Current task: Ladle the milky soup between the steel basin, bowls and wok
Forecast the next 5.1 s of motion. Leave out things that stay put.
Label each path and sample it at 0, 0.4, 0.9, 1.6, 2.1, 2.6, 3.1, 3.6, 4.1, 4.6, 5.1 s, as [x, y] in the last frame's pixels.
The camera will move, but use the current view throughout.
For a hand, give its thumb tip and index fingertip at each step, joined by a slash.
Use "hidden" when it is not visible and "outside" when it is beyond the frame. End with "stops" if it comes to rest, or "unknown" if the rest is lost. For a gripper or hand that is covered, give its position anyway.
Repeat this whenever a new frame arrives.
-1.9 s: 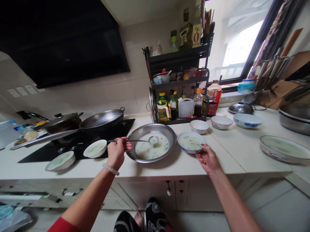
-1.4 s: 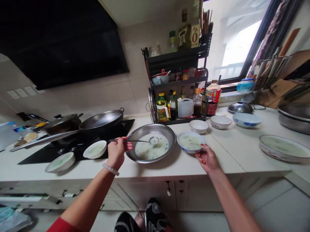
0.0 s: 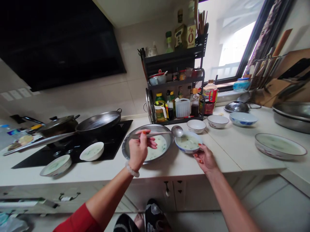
long-handled steel ladle: [162, 133] [135, 143] [136, 145] [135, 143] [147, 133] [171, 135] [149, 134] [134, 147] [132, 149] [130, 147] [132, 147]
left hand: [147, 132]/[149, 132] [124, 141]/[127, 141] [123, 142]/[126, 142] [119, 142]/[122, 141] [130, 130]/[133, 129] [161, 133]/[164, 133] [132, 132]/[136, 134] [124, 146]/[126, 146] [119, 149]/[123, 149] [116, 148]/[120, 147] [115, 147]/[118, 145]

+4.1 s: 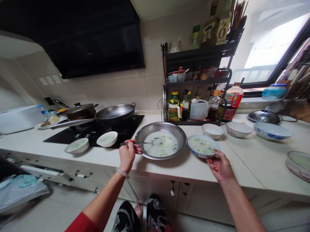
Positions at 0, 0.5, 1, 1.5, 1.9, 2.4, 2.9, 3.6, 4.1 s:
long-handled steel ladle: [144, 143] [143, 141] [145, 141] [155, 133] [175, 130] [191, 141] [148, 135] [141, 142] [140, 141]
left hand: [133, 141]/[135, 141] [130, 139]/[134, 139] [130, 138]/[132, 137] [139, 130]/[143, 129] [158, 124]/[162, 123] [184, 145]/[187, 144] [135, 132]/[138, 133] [129, 138]/[131, 138] [127, 137]/[130, 137]

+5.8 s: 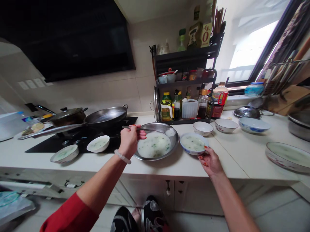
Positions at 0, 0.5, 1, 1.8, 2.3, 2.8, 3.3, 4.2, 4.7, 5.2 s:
long-handled steel ladle: [154, 131] [179, 134] [154, 131] [132, 144] [132, 142] [139, 139] [160, 130] [153, 131] [136, 143] [135, 142]
left hand: [137, 127]/[141, 126] [172, 131]/[174, 132] [137, 128]/[140, 129] [118, 141]/[121, 140] [116, 141]/[120, 140] [122, 137]/[125, 136] [144, 125]/[147, 125] [138, 128]/[141, 130] [126, 139]/[129, 140] [122, 139]/[125, 139]

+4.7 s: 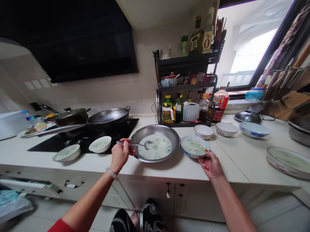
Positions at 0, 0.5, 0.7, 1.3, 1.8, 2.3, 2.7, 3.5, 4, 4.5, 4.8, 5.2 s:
long-handled steel ladle: [138, 144] [137, 143] [137, 143] [142, 140] [145, 137] stops
left hand: [128, 140]/[131, 141] [124, 140]/[127, 140] [124, 139]/[127, 139] [126, 136]/[129, 135] [130, 133]/[133, 132] stops

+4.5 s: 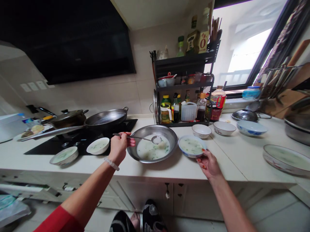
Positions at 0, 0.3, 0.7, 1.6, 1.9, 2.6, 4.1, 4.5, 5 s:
long-handled steel ladle: [142, 138] [142, 138] [143, 137] [177, 141] [174, 139] [139, 143] [167, 131] [176, 137] [145, 137]
left hand: [128, 135]/[131, 134] [128, 134]/[131, 133] [128, 134]/[131, 133] [167, 136]/[168, 137] [166, 143]/[167, 141] [131, 139]/[133, 140] [151, 124]/[155, 126] [168, 141]/[172, 139] [134, 132]/[136, 134]

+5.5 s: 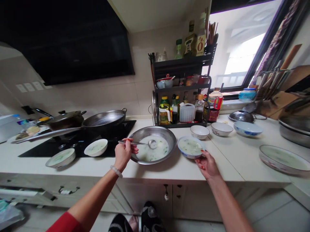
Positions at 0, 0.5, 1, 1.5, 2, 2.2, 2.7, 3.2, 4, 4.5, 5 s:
long-handled steel ladle: [141, 143] [141, 142] [153, 134] [174, 137] [150, 136] [143, 142] [143, 143] [144, 141] [172, 132] [181, 140] [155, 137]
left hand: [131, 139]/[133, 140] [126, 139]/[129, 138] [138, 131]/[141, 129] [165, 134]/[168, 135] [139, 132]/[141, 134] [136, 138]/[138, 140] [129, 140]/[132, 139] [130, 137]/[133, 136] [159, 125]/[163, 126] [174, 147]/[181, 146] [146, 141]/[150, 139]

